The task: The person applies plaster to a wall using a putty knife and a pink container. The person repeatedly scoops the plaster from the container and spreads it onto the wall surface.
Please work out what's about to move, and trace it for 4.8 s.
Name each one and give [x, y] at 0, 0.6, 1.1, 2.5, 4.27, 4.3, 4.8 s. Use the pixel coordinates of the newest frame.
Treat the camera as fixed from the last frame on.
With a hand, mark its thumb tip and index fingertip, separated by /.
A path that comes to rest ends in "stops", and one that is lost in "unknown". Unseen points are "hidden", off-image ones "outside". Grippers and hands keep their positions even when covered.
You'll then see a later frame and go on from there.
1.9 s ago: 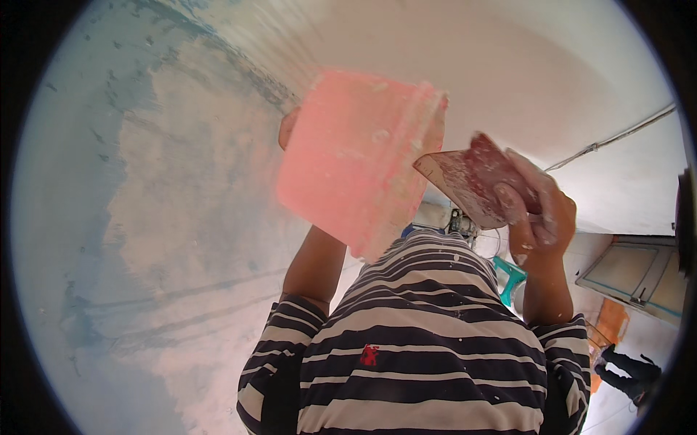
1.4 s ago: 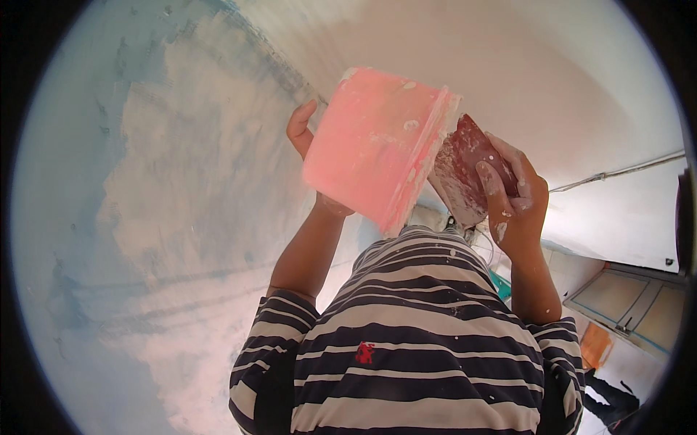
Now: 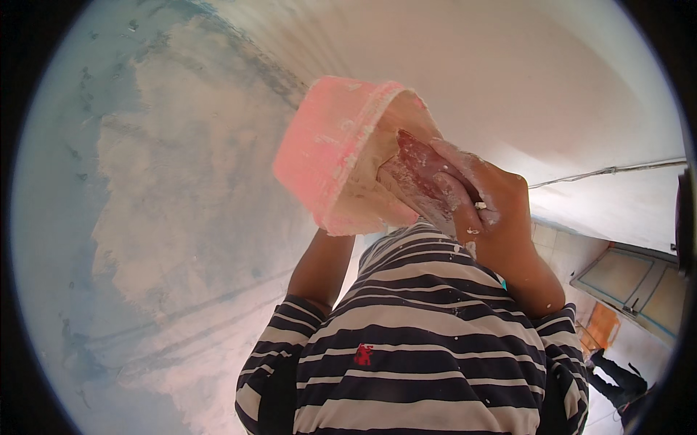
pink plastic container: [354, 156] [358, 160] [366, 149] [359, 131] [373, 144] stops
red putty knife: [419, 179] [400, 192] [441, 175] [490, 201] hidden hidden [481, 15]
left hand: [347, 148]/[339, 106] [328, 158]/[327, 108] [315, 171]/[348, 132] [303, 137]/[339, 102] [325, 135]/[361, 112] stops
right hand: [453, 181]/[438, 150] [419, 186]/[398, 158] [478, 162]/[474, 134] [513, 200]/[514, 166] unknown

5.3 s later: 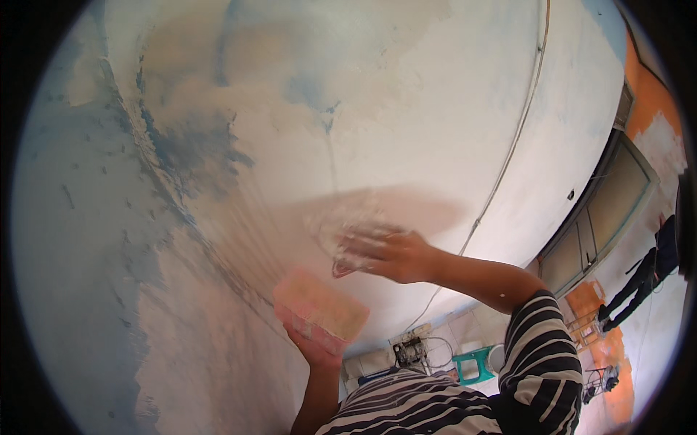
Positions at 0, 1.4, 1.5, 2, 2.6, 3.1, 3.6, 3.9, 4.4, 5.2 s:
pink plastic container: [320, 309] [326, 312] [330, 311] stops
red putty knife: [348, 232] [421, 121] [434, 72] [393, 132] [365, 225] [367, 202] [393, 161] [357, 225] [349, 215] [425, 76]
left hand: [282, 319]/[301, 290] [291, 314]/[308, 289] [295, 314]/[312, 290] [299, 318]/[317, 293] [297, 318]/[315, 292] [295, 319]/[311, 295] [294, 319]/[311, 295] [296, 314]/[313, 293] stops
right hand: [367, 239]/[342, 231] [421, 146]/[404, 121] [421, 130]/[400, 101] [404, 169]/[382, 154] [388, 217]/[363, 210] [396, 209]/[368, 206] [404, 191]/[382, 166] [387, 221]/[358, 214] [372, 224]/[348, 217] [424, 125]/[407, 100]

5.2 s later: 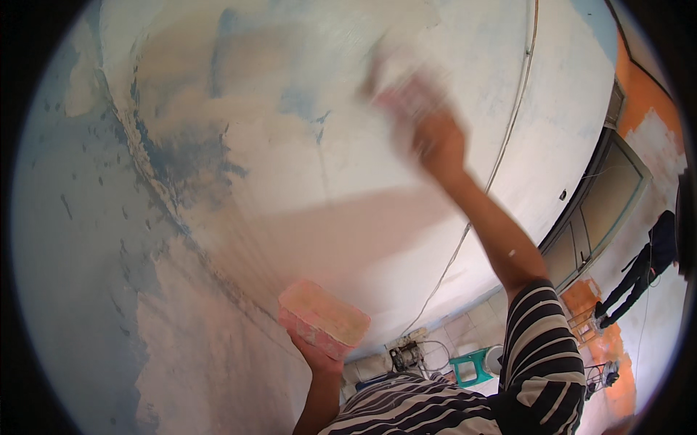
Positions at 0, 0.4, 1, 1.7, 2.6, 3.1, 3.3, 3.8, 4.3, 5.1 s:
red putty knife: [406, 87] [450, 37] [399, 57] [316, 234] [354, 137] [351, 128] [343, 248] [390, 268] [426, 282] [380, 307]
right hand: [407, 136]/[389, 112] [437, 93]/[423, 62] [398, 112]/[382, 82] [349, 220]/[311, 213] [374, 189]/[351, 158] [381, 183]/[359, 151] [374, 264]/[350, 251] [414, 286]/[401, 276] [442, 291]/[437, 281] [405, 298]/[387, 280]

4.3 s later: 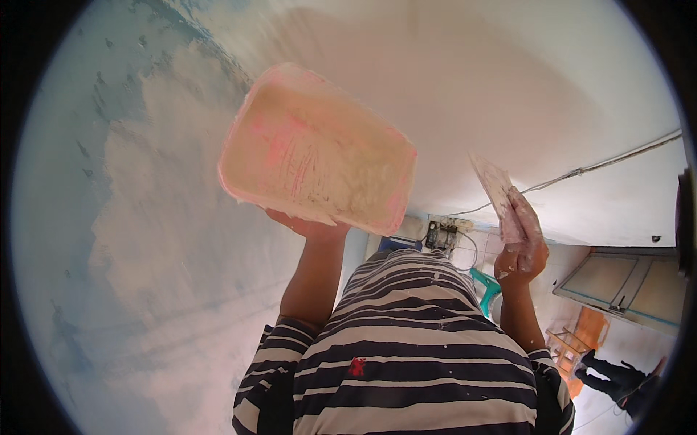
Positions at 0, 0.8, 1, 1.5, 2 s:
pink plastic container: [358, 163] [350, 177] [356, 179] [365, 171] [363, 169]
red putty knife: [499, 198] [422, 198] [415, 206] [421, 211] [460, 172]
right hand: [508, 224]/[511, 207] [461, 205]/[449, 170] [447, 211]/[429, 177] [441, 213]/[423, 183] [484, 178]/[475, 140]

